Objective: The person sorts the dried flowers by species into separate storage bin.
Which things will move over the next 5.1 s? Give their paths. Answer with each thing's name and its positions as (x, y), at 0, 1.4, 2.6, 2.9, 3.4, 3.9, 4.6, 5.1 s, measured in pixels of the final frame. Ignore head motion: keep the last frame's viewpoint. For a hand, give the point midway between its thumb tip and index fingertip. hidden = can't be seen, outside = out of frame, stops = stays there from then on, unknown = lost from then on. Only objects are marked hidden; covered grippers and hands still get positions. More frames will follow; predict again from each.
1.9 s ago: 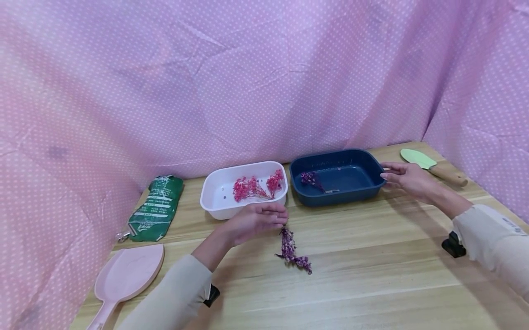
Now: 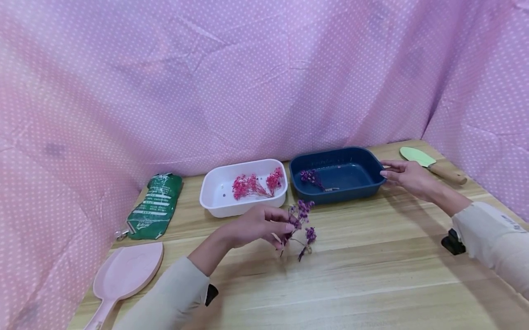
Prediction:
purple dried flower sprig: (299, 214) (298, 169) (307, 170) stops
small purple dried flower sprig: (308, 240) (309, 239) (309, 239) (309, 239) (309, 239) (310, 237) (312, 226) (310, 205)
left hand: (292, 232) (302, 174) (305, 177) (301, 198) (306, 234) (307, 251) (309, 240) (310, 217)

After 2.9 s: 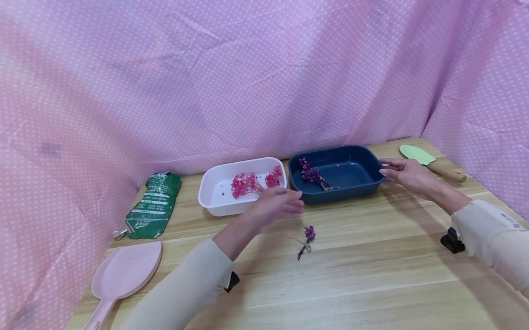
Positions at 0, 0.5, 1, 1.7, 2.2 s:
small purple dried flower sprig: (308, 238) (308, 238) (309, 236) (312, 225) (310, 204)
left hand: (301, 197) (306, 233) (307, 250) (308, 239) (309, 216)

